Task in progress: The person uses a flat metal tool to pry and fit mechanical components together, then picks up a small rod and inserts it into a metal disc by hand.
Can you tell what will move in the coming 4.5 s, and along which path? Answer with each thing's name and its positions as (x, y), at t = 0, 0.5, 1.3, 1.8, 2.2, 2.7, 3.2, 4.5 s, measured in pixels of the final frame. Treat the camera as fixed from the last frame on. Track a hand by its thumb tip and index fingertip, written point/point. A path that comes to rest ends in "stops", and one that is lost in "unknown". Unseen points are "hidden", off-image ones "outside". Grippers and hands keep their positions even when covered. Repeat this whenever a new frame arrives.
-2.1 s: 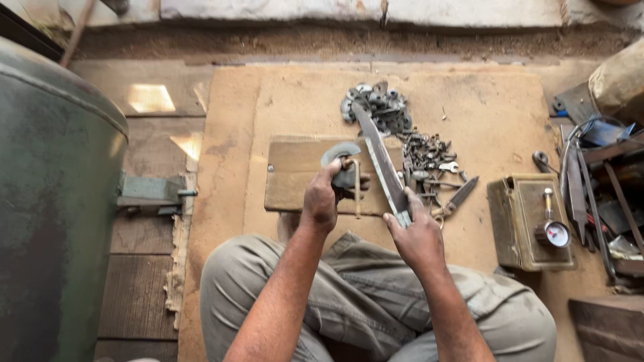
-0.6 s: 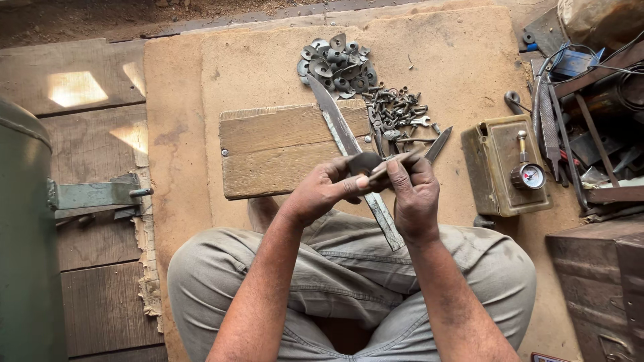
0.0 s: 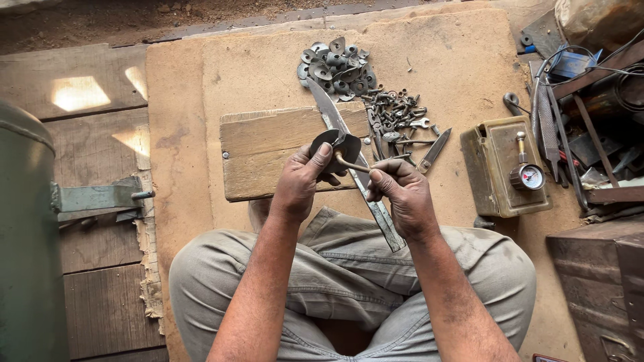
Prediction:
long knife-shaped metal file: (355, 166) (355, 166) (346, 165) (379, 194) (338, 131) (359, 117) (384, 73) (338, 82)
metal disc assembly with bent brass rod: (337, 153) (326, 146) (308, 143) (309, 140) (319, 142) (318, 139) (330, 137) (337, 138)
left hand: (325, 146)/(339, 149) (327, 145)/(339, 149) (294, 135)/(305, 132) (295, 126)/(307, 125) (316, 134)/(324, 123) (344, 161)/(329, 101) (344, 154)/(351, 137) (320, 123)/(330, 126)
right hand: (376, 174)/(373, 171) (364, 179)/(351, 171) (358, 200)/(386, 180) (391, 183)/(386, 161) (357, 171)/(359, 166) (379, 157)/(374, 162) (399, 129)/(397, 141) (368, 158)/(366, 151)

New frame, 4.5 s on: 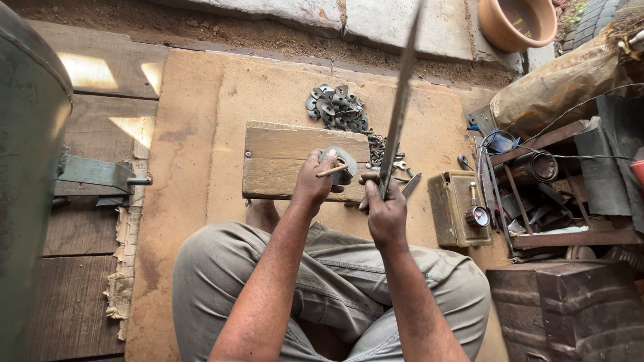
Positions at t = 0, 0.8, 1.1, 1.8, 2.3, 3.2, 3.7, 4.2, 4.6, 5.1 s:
long knife-shaped metal file: (399, 111) (360, 160) (360, 160) (360, 160) (360, 160) (360, 160) (360, 160) (357, 171) (435, 149) (380, 147)
metal disc assembly with bent brass rod: (340, 166) (328, 171) (336, 165) (339, 159) (340, 169) (343, 165) (338, 158) (325, 157) (334, 172) (334, 180)
left hand: (330, 151)/(334, 156) (327, 155)/(330, 162) (337, 161)/(339, 168) (324, 146)/(334, 143) (323, 142)/(340, 148) (335, 155)/(342, 154) (336, 156)/(337, 150) (325, 149)/(325, 152) (333, 161)/(334, 164) (333, 172)/(330, 166)
right hand: (368, 183)/(366, 178) (324, 208)/(340, 166) (323, 199)/(326, 178) (377, 157)/(370, 156) (360, 171)/(360, 168) (399, 158)/(391, 160) (392, 173)/(379, 176) (363, 229)/(376, 223) (382, 216)/(379, 214) (357, 207)/(351, 214)

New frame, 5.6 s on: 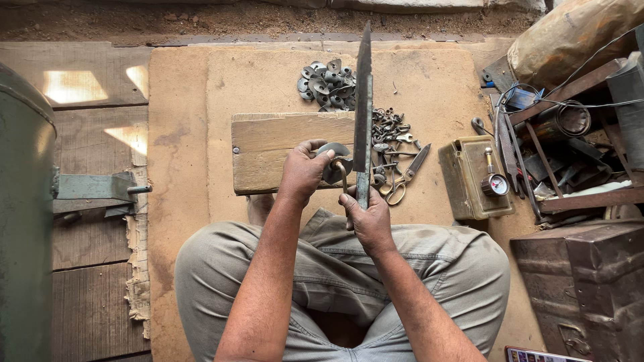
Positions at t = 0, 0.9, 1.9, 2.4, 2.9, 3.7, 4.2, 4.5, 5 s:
long knife-shaped metal file: (363, 126) (361, 128) (341, 149) (321, 160) stops
metal disc assembly with bent brass rod: (336, 163) (329, 153) (324, 156) (330, 169) (345, 160) (324, 158) (330, 156) (335, 156) (332, 151)
left hand: (331, 152)/(328, 144) (325, 133)/(332, 137) (310, 124)/(325, 147) (334, 137)/(346, 151) (347, 143)/(354, 142) (325, 132)/(325, 123) (327, 133)/(328, 125) (332, 134)/(329, 124) (330, 133)/(316, 129)
right hand: (342, 196)/(346, 195) (355, 179)/(351, 183) (351, 198)/(371, 179) (335, 195)/(328, 176) (357, 151)/(353, 157) (324, 189)/(329, 169) (349, 148)/(348, 163) (357, 139)/(351, 156) (344, 157)/(344, 144)

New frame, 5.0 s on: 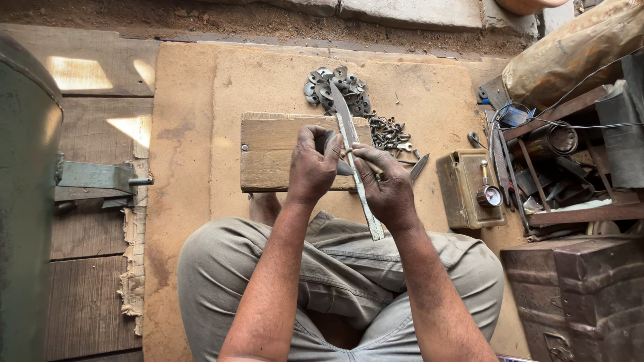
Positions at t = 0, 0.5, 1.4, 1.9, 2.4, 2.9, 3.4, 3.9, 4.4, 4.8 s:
metal disc assembly with bent brass rod: (341, 156) (340, 153) (348, 150) (346, 148) (352, 147) (355, 151) (353, 159) (350, 151) (345, 154) (342, 160)
left hand: (340, 138)/(324, 134) (338, 136)/(326, 124) (354, 157)/(352, 128) (347, 149)/(349, 137) (345, 147)/(349, 140) (345, 141)/(349, 138) (353, 158)/(355, 142) (347, 162)/(346, 136) (346, 157)/(343, 142) (342, 154)/(336, 157)
right hand: (354, 162)/(355, 150) (352, 167)/(350, 157) (386, 158)/(375, 153) (377, 159)/(368, 152) (372, 153)/(365, 155) (371, 160)/(369, 154) (375, 156)/(365, 156) (360, 153)/(354, 149) (361, 155)/(351, 157) (356, 160)/(349, 159)

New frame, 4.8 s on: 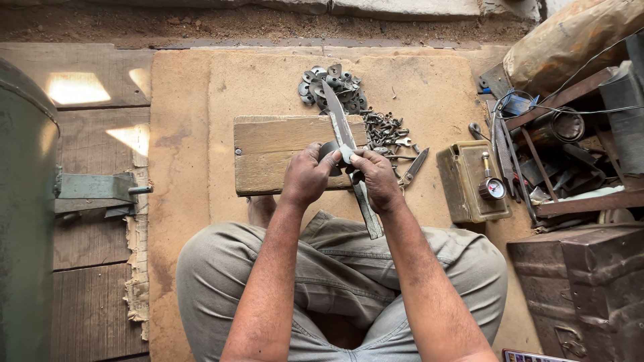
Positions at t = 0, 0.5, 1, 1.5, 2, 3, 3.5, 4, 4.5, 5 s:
long knife-shaped metal file: (351, 159) (351, 159) (350, 154) (355, 131) (361, 138) (365, 140) (358, 135) (344, 110) (338, 140) (345, 142)
metal disc assembly with bent brass rod: (338, 158) (328, 159) (319, 156) (328, 152) (330, 162) (323, 146) (318, 149) (315, 148) stops
left hand: (337, 152)/(332, 155) (331, 151)/(329, 151) (324, 149)/(323, 153) (330, 161)/(325, 155) (324, 154)/(326, 149) (318, 150)/(324, 140) (314, 144)/(313, 143) (311, 142)/(311, 141) (308, 139)/(309, 138) (308, 142)/(310, 134)
right hand: (353, 157)/(346, 156) (343, 158)/(338, 158) (358, 203)/(371, 186) (352, 178)/(349, 184) (352, 177)/(347, 182) (343, 185)/(340, 194) (342, 182)/(341, 184) (337, 169)/(337, 169) (343, 191)/(344, 192) (336, 173)/(331, 181)

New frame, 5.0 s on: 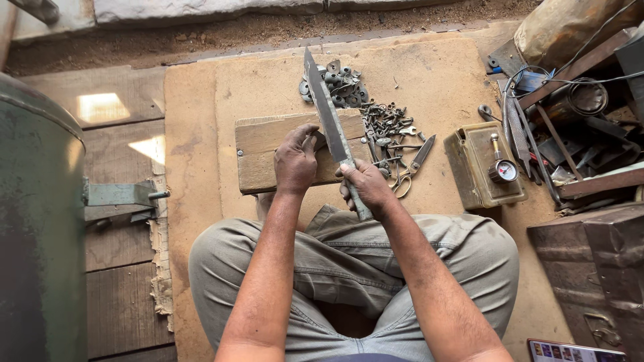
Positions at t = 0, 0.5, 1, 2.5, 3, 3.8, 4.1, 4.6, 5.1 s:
long knife-shaped metal file: (333, 133) (340, 131) (335, 118) (334, 115) (339, 116) (333, 118) (334, 120) (376, 109) (360, 100)
metal disc assembly with bent brass rod: (316, 142) (323, 139) (320, 139) (319, 132) (321, 139) (318, 135) (319, 137) (325, 133) (334, 138)
left hand: (313, 138)/(315, 130) (324, 133)/(320, 132) (320, 132)/(319, 134) (321, 136)/(317, 133) (320, 139)/(317, 136) (319, 138)/(315, 135) (319, 141)/(319, 130) (322, 142)/(321, 126) (328, 146)/(323, 139)
right hand: (343, 166)/(340, 174) (346, 164)/(341, 174) (339, 147)/(334, 154) (334, 151)/(330, 161) (337, 154)/(332, 161) (333, 161)/(329, 170) (335, 158)/(330, 167) (357, 152)/(359, 148) (341, 129)/(346, 128)

